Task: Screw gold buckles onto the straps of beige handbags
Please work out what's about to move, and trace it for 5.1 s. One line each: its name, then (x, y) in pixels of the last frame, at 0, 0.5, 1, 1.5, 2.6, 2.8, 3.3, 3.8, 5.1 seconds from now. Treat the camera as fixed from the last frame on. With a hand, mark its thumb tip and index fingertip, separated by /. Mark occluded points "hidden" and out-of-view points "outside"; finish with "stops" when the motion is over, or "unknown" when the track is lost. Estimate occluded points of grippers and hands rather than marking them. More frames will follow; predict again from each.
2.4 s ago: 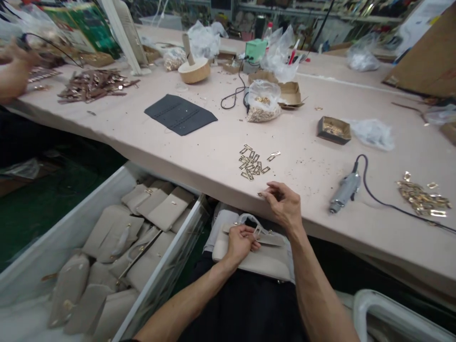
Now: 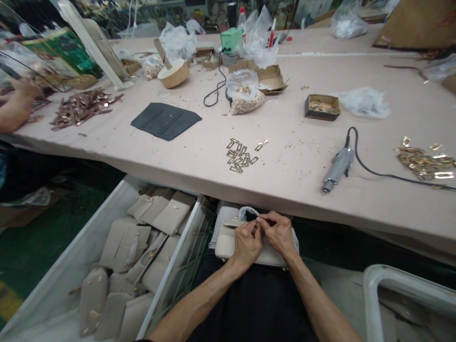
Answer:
left hand: (259, 227)/(263, 227) (261, 232)/(265, 226) (260, 226)/(263, 227) (263, 227)/(266, 228) (267, 223)/(267, 229) (267, 223)/(267, 231) (267, 229)/(268, 230) (267, 228)/(267, 230) (265, 225)/(262, 228)
right hand: (260, 218)/(258, 219) (266, 226)/(260, 228) (262, 221)/(256, 219) (265, 221)/(260, 219) (266, 223)/(261, 219) (265, 224)/(260, 219) (265, 222)/(261, 220) (266, 223)/(262, 221) (348, 165)/(352, 170)

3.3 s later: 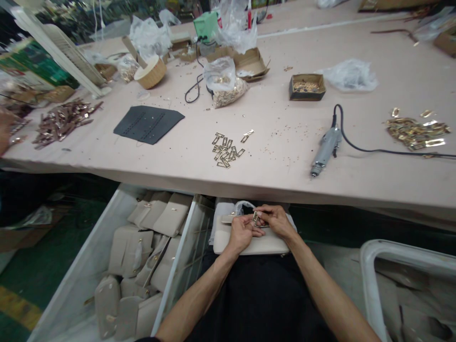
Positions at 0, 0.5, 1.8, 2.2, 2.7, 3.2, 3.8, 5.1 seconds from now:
gray electric screwdriver: (326, 150) (326, 150) (332, 148) (351, 143) (361, 156) (351, 156) (341, 156) (341, 155)
right hand: (257, 214)/(254, 212) (258, 214)/(255, 213) (333, 145)/(338, 150) (347, 147)/(344, 140) (359, 137)/(357, 143) unknown

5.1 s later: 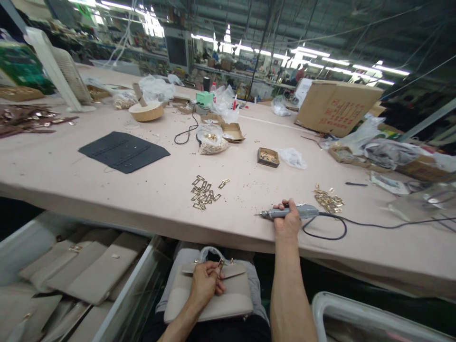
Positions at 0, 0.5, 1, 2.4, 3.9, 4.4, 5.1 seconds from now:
gray electric screwdriver: (291, 213) (300, 223) (269, 256) hidden (299, 214) stops
right hand: (290, 198)/(291, 204) (301, 208)/(300, 212) (259, 244)/(262, 247) unknown

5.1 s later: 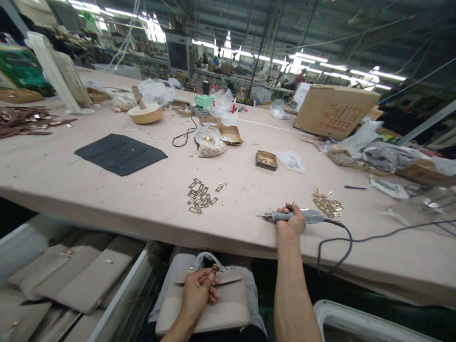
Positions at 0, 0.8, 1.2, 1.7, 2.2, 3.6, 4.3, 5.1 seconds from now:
gray electric screwdriver: (295, 217) (296, 226) (281, 242) (251, 261) (248, 262) (246, 260) stops
right hand: (293, 203)/(295, 208) (296, 212)/(298, 216) (277, 230)/(279, 236) (241, 251)/(243, 255) (239, 252)/(239, 256) stops

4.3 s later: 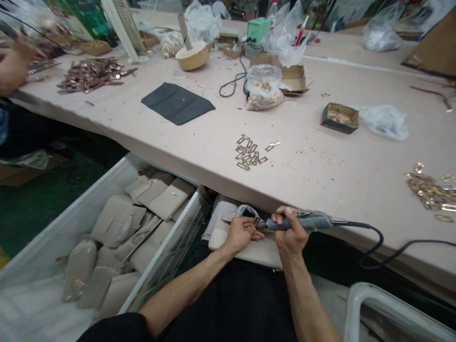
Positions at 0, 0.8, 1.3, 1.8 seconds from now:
right hand: (289, 211)/(288, 215) (288, 211)/(287, 216) (278, 216)/(280, 219) unknown

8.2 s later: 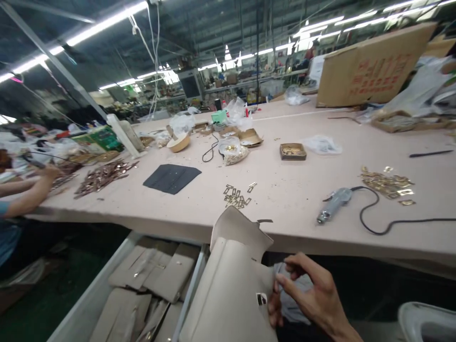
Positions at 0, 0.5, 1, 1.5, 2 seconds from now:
beige handbag: (234, 290) (256, 292) (273, 293) (277, 288) (276, 289)

